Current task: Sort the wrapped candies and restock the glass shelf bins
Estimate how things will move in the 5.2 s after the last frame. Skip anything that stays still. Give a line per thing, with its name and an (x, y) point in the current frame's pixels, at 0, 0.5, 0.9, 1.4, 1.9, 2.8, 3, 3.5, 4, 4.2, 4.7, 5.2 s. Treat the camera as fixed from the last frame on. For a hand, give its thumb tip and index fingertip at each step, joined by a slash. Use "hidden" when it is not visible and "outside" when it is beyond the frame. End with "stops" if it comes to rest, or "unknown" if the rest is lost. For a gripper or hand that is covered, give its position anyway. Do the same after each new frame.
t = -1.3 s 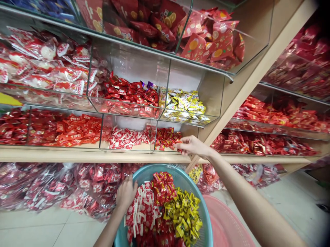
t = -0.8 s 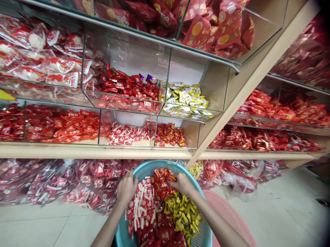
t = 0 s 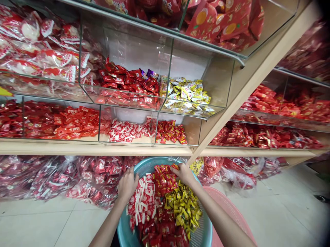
handful of red and gold wrapped candies: hidden hidden hidden hidden hidden (159, 170) (159, 170) (183, 134) (180, 136) stops
right hand: (172, 167)/(177, 172) (166, 166)/(170, 167) (166, 163)/(171, 166) (163, 169)/(168, 170) (157, 161)/(161, 161) (156, 165)/(162, 162) (155, 168)/(160, 167) (184, 133)/(182, 130) (183, 140)/(180, 139) (180, 142)/(179, 138) (180, 141)/(178, 137) (183, 138)/(178, 134)

